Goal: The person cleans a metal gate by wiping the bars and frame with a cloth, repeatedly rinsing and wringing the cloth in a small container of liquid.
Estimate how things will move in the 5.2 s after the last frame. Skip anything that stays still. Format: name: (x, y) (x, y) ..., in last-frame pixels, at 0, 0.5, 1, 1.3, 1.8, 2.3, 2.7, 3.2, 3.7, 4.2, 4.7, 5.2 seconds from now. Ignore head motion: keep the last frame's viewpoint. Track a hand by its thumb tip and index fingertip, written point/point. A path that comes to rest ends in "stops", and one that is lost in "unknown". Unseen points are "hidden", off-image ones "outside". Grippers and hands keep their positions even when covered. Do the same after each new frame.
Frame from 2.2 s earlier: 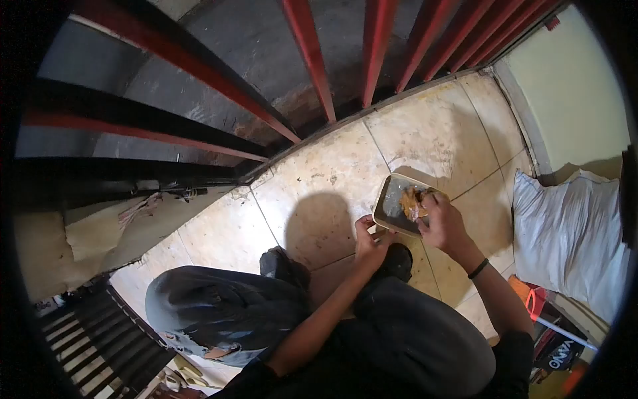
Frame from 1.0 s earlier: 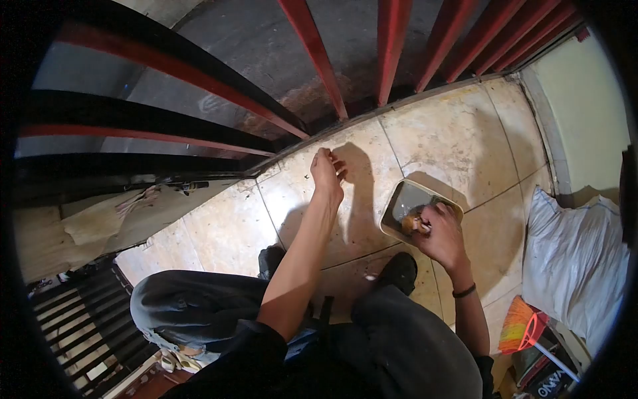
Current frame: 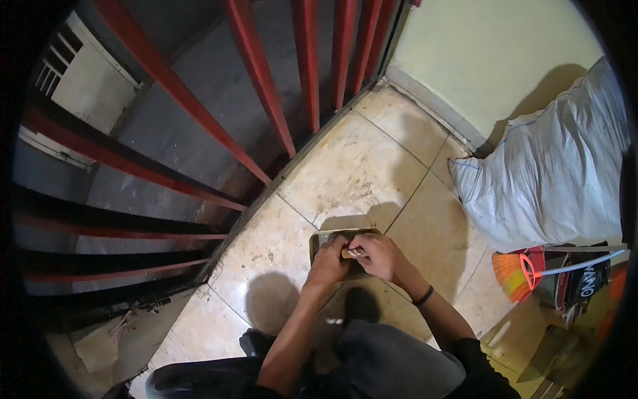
orange cloth: (350, 252) (349, 254) (348, 256) (350, 247) (359, 254) (369, 259) (357, 260) (353, 262) (347, 255) (352, 255) (345, 255) (342, 256)
left hand: (345, 258)/(346, 243) (337, 252)/(338, 248) (350, 262)/(351, 257) (340, 254)/(343, 245) (349, 259)/(350, 254) (356, 264)/(360, 263) (329, 249)/(335, 249) (346, 268)/(348, 255) (328, 256)/(337, 247) (351, 265)/(350, 255) (343, 258)/(347, 252) (335, 262)/(340, 253)
right hand: (360, 255)/(354, 246) (354, 250)/(352, 241) (353, 260)/(360, 247) (364, 256)/(369, 249) (359, 256)/(364, 238) (371, 253)/(372, 241) (384, 256)/(379, 248) (360, 261)/(369, 248) (366, 264)/(372, 256) (364, 262)/(360, 243) (361, 270)/(362, 255) (368, 267)/(369, 258)

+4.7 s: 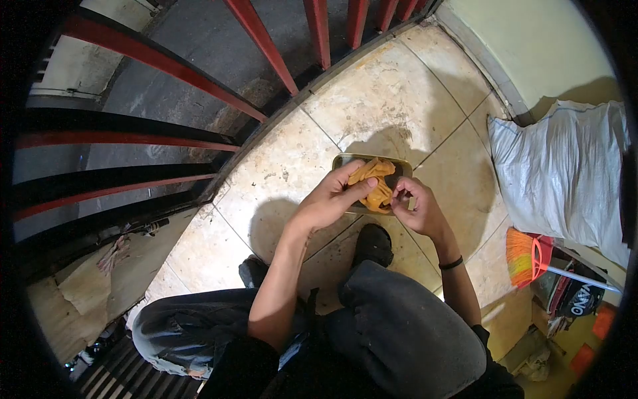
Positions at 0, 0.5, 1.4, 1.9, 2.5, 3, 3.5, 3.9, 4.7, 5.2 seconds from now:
orange cloth: (376, 183) (371, 183) (382, 181) (389, 179) (375, 197) (380, 199) (378, 194) stops
left hand: (376, 184)/(380, 179) (368, 188)/(374, 178) (359, 183)/(358, 169) (369, 185)/(372, 168) (370, 172)/(382, 173) (374, 183)/(387, 192) (375, 189)/(383, 195) (368, 182)/(381, 189) (381, 186)/(387, 182) (384, 195)/(386, 194)
right hand: (388, 204)/(392, 187) (394, 203)/(397, 193) (378, 181)/(380, 175) (379, 190)/(386, 170) (381, 208)/(378, 199) (390, 172)/(387, 168) (383, 172)/(367, 172) (382, 183)/(383, 181) (381, 168)/(368, 176) (376, 200)/(374, 169)

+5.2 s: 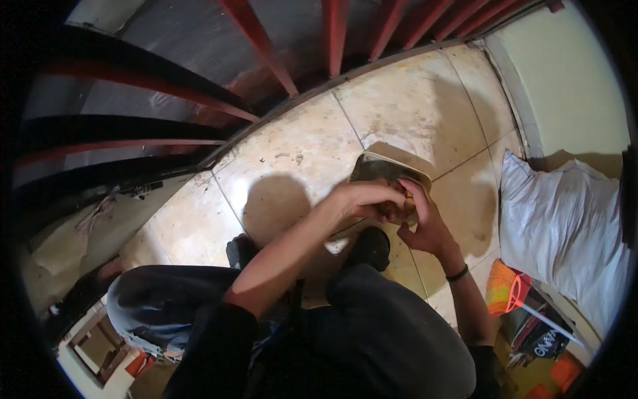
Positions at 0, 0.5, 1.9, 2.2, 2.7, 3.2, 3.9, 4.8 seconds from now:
orange cloth: (401, 203) hidden (377, 201) (392, 201) (397, 197) (314, 156) (342, 167) (461, 397)
cream plastic water container: (390, 183) (390, 183) (390, 183) (385, 186) (428, 198) (482, 232) stops
left hand: (406, 207)/(406, 206) (392, 212)/(391, 181) (357, 197)/(362, 179) (388, 220)/(383, 186) (385, 220)/(394, 189) (306, 186)/(312, 144) (345, 172)/(353, 139) (372, 389)/(433, 306)
right hand: (398, 211)/(404, 179) (398, 202)/(396, 184) (392, 214)/(394, 199) (428, 208)/(436, 206) (456, 233)/(451, 235) (482, 258)/(481, 257) (473, 241)/(494, 228) unknown

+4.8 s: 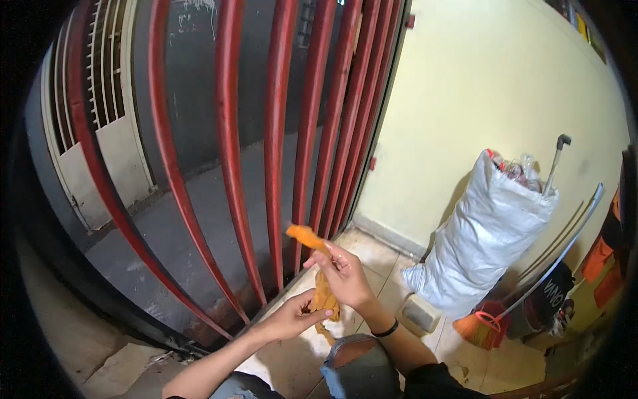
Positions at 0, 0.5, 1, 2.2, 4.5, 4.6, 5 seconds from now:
orange cloth: (322, 289) (287, 309) (298, 298) (335, 283) hidden (307, 271) (296, 285)
left hand: (329, 317)/(331, 303) (289, 289)/(292, 287) (285, 292)/(277, 276) (346, 285)/(339, 279) unknown
right hand: (319, 256)/(312, 244) (296, 311)/(297, 277) (313, 312)/(319, 295) (365, 269)/(335, 288) unknown

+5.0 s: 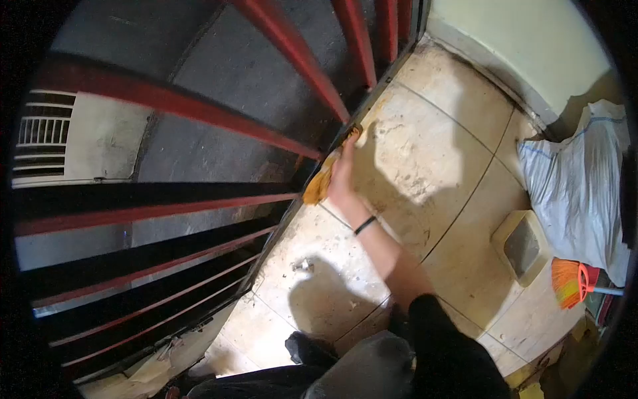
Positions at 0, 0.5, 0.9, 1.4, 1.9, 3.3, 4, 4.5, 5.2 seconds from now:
orange cloth: (322, 180) (330, 168) (310, 197) (286, 232) (260, 276) (321, 330) (414, 240) (321, 194) (413, 76)
left hand: (184, 397)/(175, 388) outside/(177, 395) outside outside outside (298, 345)/(309, 327) (375, 248)/(384, 232) (294, 318)/(289, 311) (293, 358)/(293, 354)
right hand: (359, 135)/(347, 131) (364, 132)/(349, 129) (338, 171)/(312, 162) (309, 207)/(290, 201) (281, 245)/(251, 248) (347, 323)/(363, 262) (412, 270)/(444, 228) (338, 178)/(326, 177) (431, 74)/(424, 66)

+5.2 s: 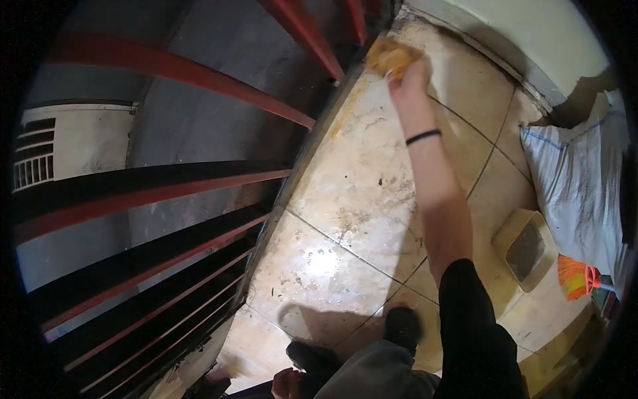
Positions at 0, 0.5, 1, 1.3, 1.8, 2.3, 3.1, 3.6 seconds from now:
orange cloth: (392, 58) (436, 22) (317, 181) (332, 110) (240, 267) (234, 317) hidden hidden
left hand: (290, 371)/(291, 366) (294, 371)/(294, 366) (299, 373)/(299, 368) (294, 378)/(294, 374) (296, 387)/(297, 382) (297, 393)/(297, 389) outside outside
right hand: (413, 54)/(404, 44) (459, 24)/(447, 14) (344, 134)/(328, 127) (370, 76)/(353, 70) (312, 174)/(297, 175) (252, 291)/(244, 293) (553, 304)/(556, 286) (527, 288)/(540, 274)

